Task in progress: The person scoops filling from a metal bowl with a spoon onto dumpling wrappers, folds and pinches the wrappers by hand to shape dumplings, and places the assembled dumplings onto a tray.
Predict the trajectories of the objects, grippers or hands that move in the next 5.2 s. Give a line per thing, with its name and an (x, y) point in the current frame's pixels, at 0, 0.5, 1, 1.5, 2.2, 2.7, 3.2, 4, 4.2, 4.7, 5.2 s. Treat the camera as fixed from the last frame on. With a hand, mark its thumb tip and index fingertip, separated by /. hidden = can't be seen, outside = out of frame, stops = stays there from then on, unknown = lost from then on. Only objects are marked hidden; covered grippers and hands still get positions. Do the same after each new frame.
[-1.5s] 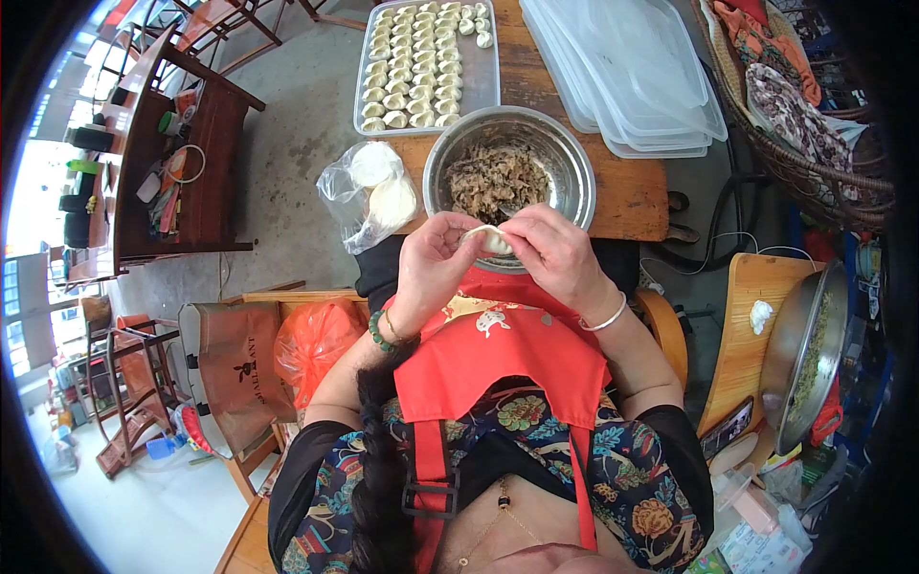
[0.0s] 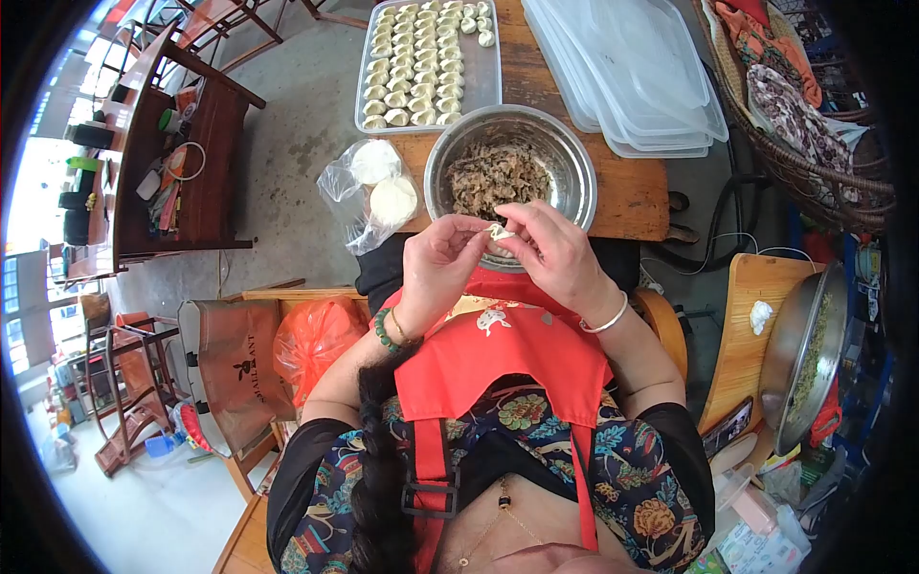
pleated dumpling: (498, 235) (498, 234) (498, 235) (495, 236) (489, 237) (494, 227) (483, 217) (469, 34) stops
left hand: (483, 236)/(484, 226) (483, 236)/(486, 224) (446, 206)/(506, 215) (446, 208)/(515, 225) (446, 206)/(503, 212) (465, 215)/(493, 201) (473, 225)/(488, 196) (408, 209)/(427, 197) stops
right hand: (504, 241)/(506, 228) (505, 240)/(507, 229) (505, 236)/(501, 216) (491, 255)/(484, 243) (487, 253)/(475, 231) (490, 243)/(484, 206) (494, 226)/(482, 199) (469, 32)/(479, 35) (465, 31)/(475, 33) (463, 31)/(471, 35) (478, 21)/(488, 21)

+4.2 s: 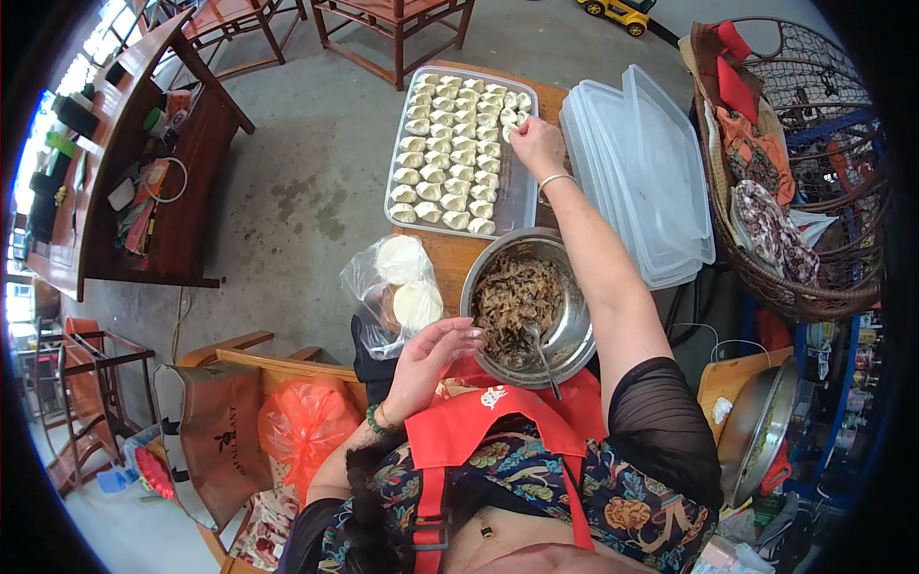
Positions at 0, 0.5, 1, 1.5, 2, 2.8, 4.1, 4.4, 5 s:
right hand: (513, 131)/(521, 135) (508, 129)/(514, 134) (526, 122)/(533, 123) (529, 127)/(533, 125) (533, 121)/(537, 118) (505, 128)/(518, 125) (409, 312)/(410, 290) (529, 131)/(533, 130) (521, 130)/(532, 129)

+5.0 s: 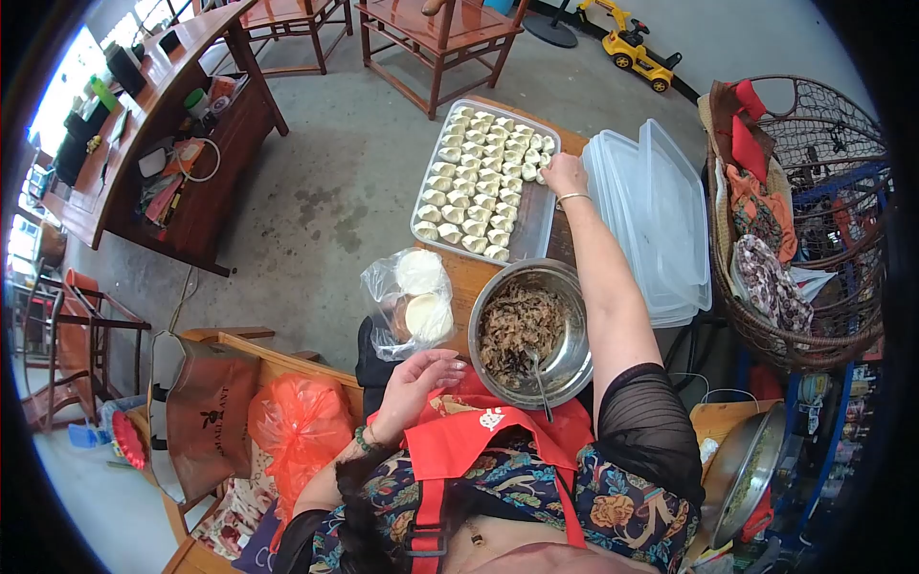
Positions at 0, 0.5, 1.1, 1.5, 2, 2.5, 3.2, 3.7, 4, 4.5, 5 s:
round dumpling wrapper: hidden hidden hidden hidden hidden hidden hidden hidden (426, 328) (484, 376) (480, 383)
right hand: (543, 170)/(553, 170) (545, 170)/(548, 169) (545, 169)/(550, 169) (547, 168)/(552, 170) (539, 161)/(549, 164) (410, 315)/(409, 312) (414, 317)/(414, 314) (418, 318)/(422, 315) (429, 321)/(430, 314) (511, 367)/(512, 359) (548, 416)/(561, 403)

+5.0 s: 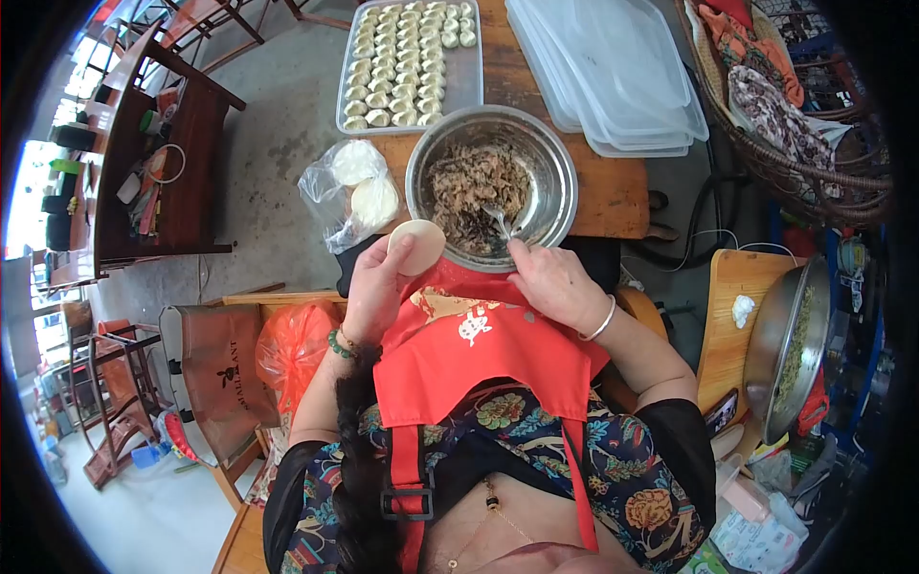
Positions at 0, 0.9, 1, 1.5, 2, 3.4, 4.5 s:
round dumpling wrapper: (416, 247) (432, 267) (431, 264) (427, 253) (411, 243) (456, 225) (452, 204)
metal spoon: (504, 230) (483, 241) (491, 245) (534, 244) (530, 244) (490, 224) (491, 212)
left hand: (407, 238)/(422, 233) (431, 258)/(441, 255) (429, 255)/(439, 253) (425, 244)/(436, 241) (408, 234)/(416, 229) (436, 210)/(460, 207) (448, 209)/(457, 189)
right hand: (516, 274)/(528, 257) (518, 252)/(505, 241) (529, 255)/(517, 245) (566, 250)/(559, 245) (569, 246)/(558, 243) (533, 255)/(535, 253) (522, 252)/(510, 224)

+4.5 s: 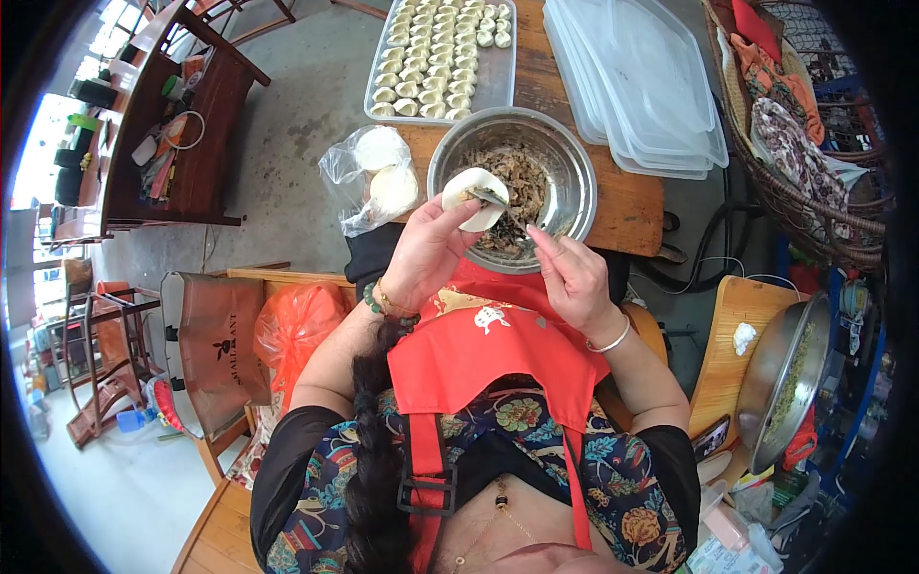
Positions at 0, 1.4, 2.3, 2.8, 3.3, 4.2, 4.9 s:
round dumpling wrapper: (475, 199) (477, 205) (465, 214) (485, 230) stops
left hand: (472, 204)/(482, 185) (452, 195)/(479, 191) (431, 198)/(463, 195) (463, 216)/(493, 219) (488, 241)/(497, 228) stops
right hand: (540, 255)/(531, 226) (541, 254)/(529, 234) (525, 265)/(531, 223) (503, 238)/(507, 230) (503, 240)/(507, 224) (509, 237)/(511, 226) (506, 243)/(514, 235)

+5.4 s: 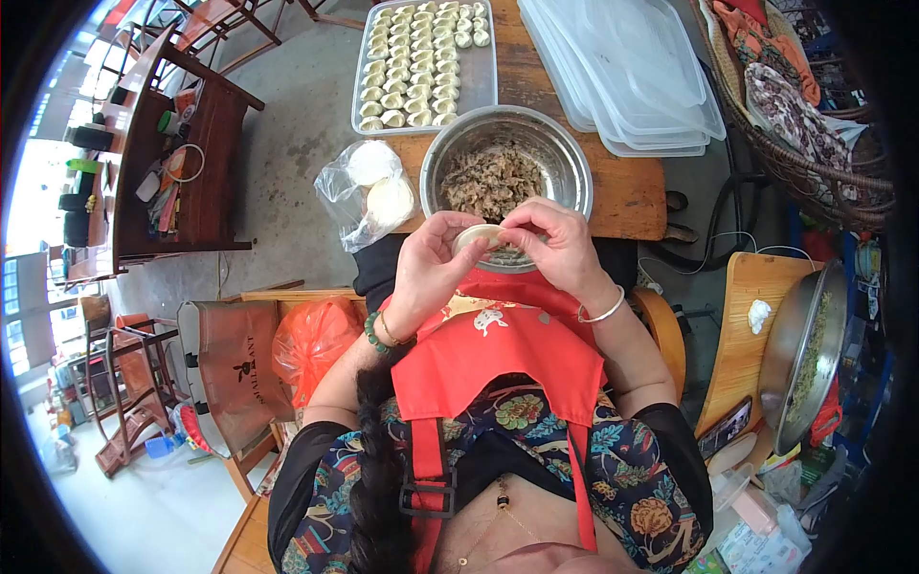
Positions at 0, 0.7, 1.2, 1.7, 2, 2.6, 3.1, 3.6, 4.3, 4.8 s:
round dumpling wrapper: (480, 238) (482, 237) (482, 240) (485, 237) (482, 236) (486, 236) (491, 234) (499, 235) (489, 244) (481, 250)
left hand: (483, 238)/(480, 225) (483, 232)/(482, 222) (483, 243)/(479, 230) (476, 239)/(478, 229) (483, 236)/(483, 227) (482, 239)/(485, 224) (473, 236)/(479, 229) (438, 209)/(509, 221) (441, 207)/(513, 224) (432, 202)/(504, 214)
right hand: (506, 239)/(508, 228) (506, 233)/(508, 225) (499, 240)/(498, 227) (496, 243)/(496, 228) (502, 240)/(502, 228) (501, 240)/(504, 227) (496, 238)/(500, 224) (496, 243)/(483, 220) (491, 253)/(485, 242) (487, 255)/(472, 238)

